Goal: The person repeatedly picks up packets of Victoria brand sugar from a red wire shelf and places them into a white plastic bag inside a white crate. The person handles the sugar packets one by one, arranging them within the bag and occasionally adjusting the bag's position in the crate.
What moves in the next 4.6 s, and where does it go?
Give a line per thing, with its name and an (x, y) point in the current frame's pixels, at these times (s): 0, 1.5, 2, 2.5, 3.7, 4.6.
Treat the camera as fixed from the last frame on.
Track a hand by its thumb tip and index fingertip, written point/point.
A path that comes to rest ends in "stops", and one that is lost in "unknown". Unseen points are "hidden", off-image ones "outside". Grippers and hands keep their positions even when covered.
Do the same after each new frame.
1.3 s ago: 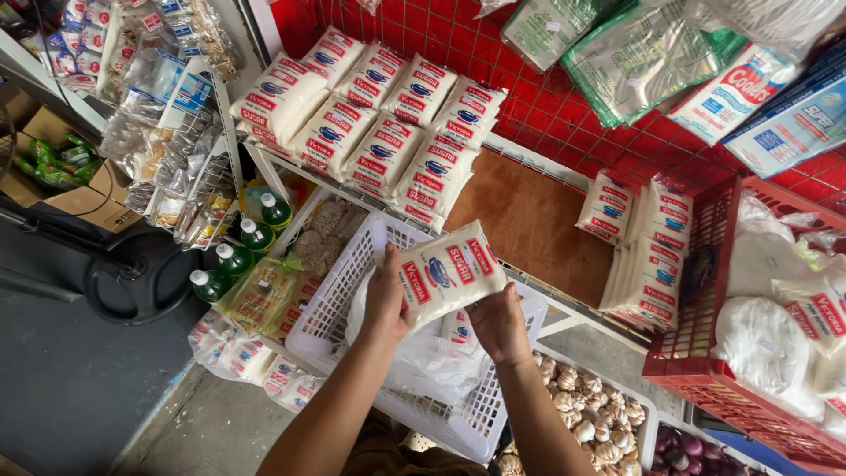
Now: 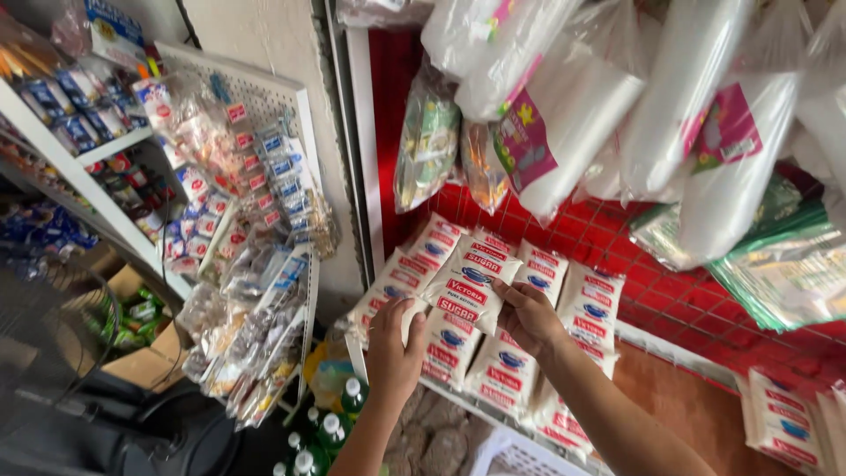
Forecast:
Victoria sugar packet: (469, 280) (430, 240) (425, 237) (429, 234) (464, 250) (464, 250)
left hand: (421, 317)/(409, 301) (413, 298)/(401, 274) (414, 300)/(401, 276) (412, 301)/(401, 276) outside/(574, 448) outside
right hand: (499, 280)/(487, 281) (443, 237)/(455, 236) (421, 247)/(428, 217) (413, 250)/(426, 225) (582, 466)/(572, 454) outside

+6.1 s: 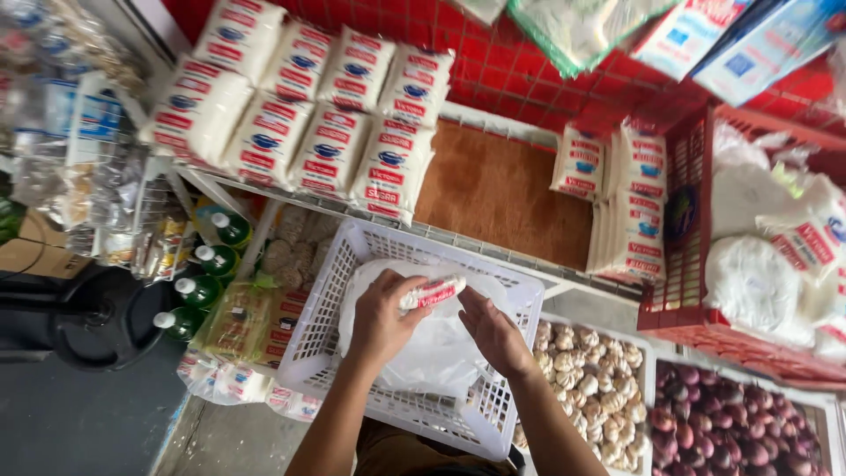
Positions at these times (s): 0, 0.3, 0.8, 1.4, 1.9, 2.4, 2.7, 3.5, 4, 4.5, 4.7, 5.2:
Victoria sugar packet: (431, 292) (447, 303) (490, 314) (472, 329) (469, 265) (406, 296) (450, 301) (315, 229) (298, 124) (299, 75) stops
left hand: (428, 311)/(424, 279) (441, 309)/(410, 241) (420, 337)/(414, 265) (436, 314)/(413, 296) (433, 329)/(407, 258) (395, 281)/(371, 232) (451, 313)/(430, 252) (299, 203)/(299, 182) (208, 109)/(208, 92) (231, 78)/(216, 47) (243, 79)/(223, 39) (242, 84)/(227, 42)
right hand: (490, 301)/(465, 289) (489, 333)/(452, 279) (550, 260)/(542, 224) (539, 273)/(523, 234) (555, 246)/(519, 224) (495, 282)/(506, 247) (483, 286)/(476, 255) (356, 212)/(352, 194) (326, 104)/(335, 101) (328, 55)/(338, 58) (326, 51)/(338, 54) (319, 49)/(335, 51)

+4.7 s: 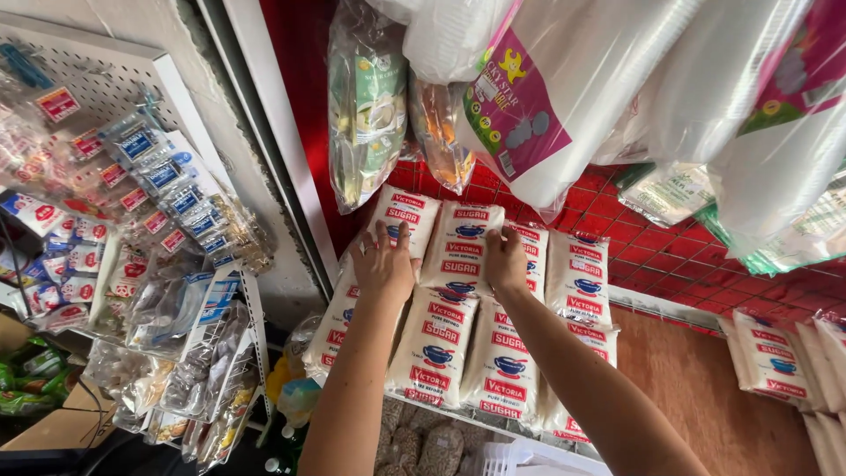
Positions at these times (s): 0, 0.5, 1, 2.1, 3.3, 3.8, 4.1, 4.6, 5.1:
left hand: (417, 260)/(402, 222) (413, 263)/(403, 224) (411, 266)/(403, 226) (446, 339)/(449, 303) outside outside outside outside outside
right hand: (494, 230)/(498, 229) (488, 229)/(497, 226) (436, 255)/(449, 213) (556, 305)/(547, 259) outside outside outside outside outside

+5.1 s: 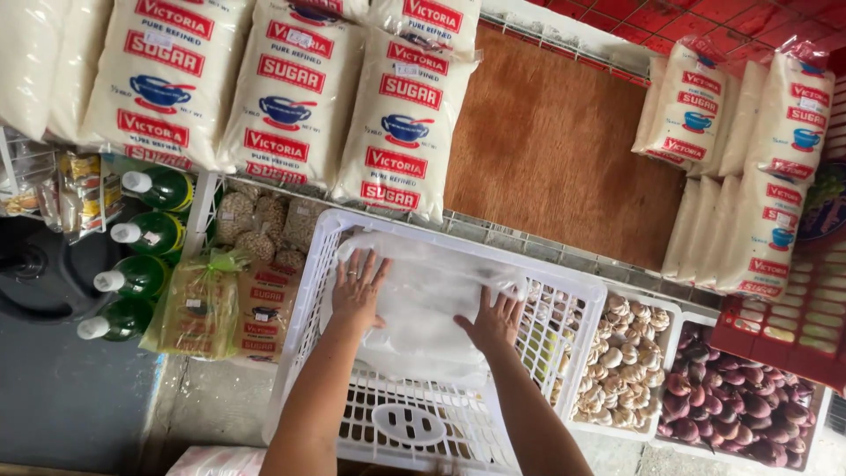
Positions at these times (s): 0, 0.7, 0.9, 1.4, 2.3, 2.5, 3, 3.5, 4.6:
left hand: (380, 329)/(387, 257) (400, 358)/(390, 305) (390, 374)/(383, 348) (360, 458)/(326, 439) outside outside outside outside (293, 411)/(278, 394)
right hand: (452, 319)/(487, 283) (440, 348)/(449, 313) (422, 380)/(423, 340) (384, 449)/(379, 405) outside outside outside outside (320, 373)/(316, 355)

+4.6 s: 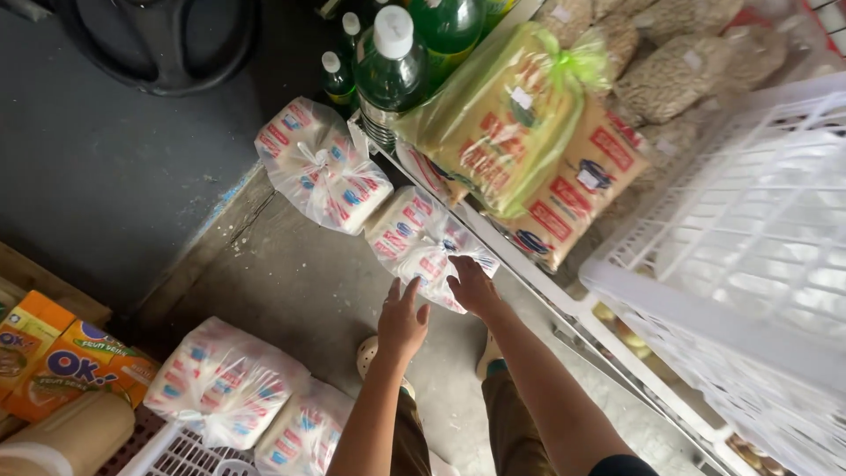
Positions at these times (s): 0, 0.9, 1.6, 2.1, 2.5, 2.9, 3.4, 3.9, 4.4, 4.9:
plastic bag full of sugar packets: (428, 247) (436, 244) (420, 416) hidden hidden hidden outside outside outside (845, 251)
left hand: (427, 307)/(417, 277) (416, 309)/(410, 291) (402, 442)/(418, 388) unknown
right hand: (448, 279)/(451, 255) (446, 252)/(451, 249) (411, 399)/(423, 399) unknown

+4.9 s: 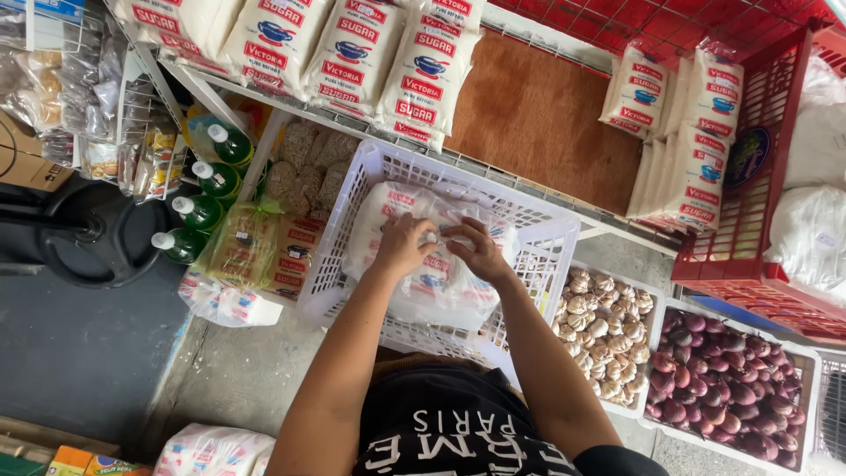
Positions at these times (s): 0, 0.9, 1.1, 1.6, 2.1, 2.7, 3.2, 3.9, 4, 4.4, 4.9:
left hand: (436, 246)/(431, 230) (415, 211)/(413, 216) (423, 221)/(407, 229) (442, 234)/(432, 241) (406, 180)/(407, 184) (425, 214)/(419, 216) (413, 236)/(417, 226) (411, 197)/(396, 161) (405, 190)/(391, 164) (394, 164)/(395, 157) (403, 187)/(386, 167)
right hand: (447, 247)/(444, 232) (446, 245)/(445, 236) (447, 245)/(445, 235) (444, 247)/(440, 235) (460, 220)/(454, 220) (525, 256)/(513, 255) (537, 232)/(529, 242) (435, 242)/(422, 226) (458, 251)/(447, 218) (491, 297)/(499, 212) (486, 272)/(488, 225)

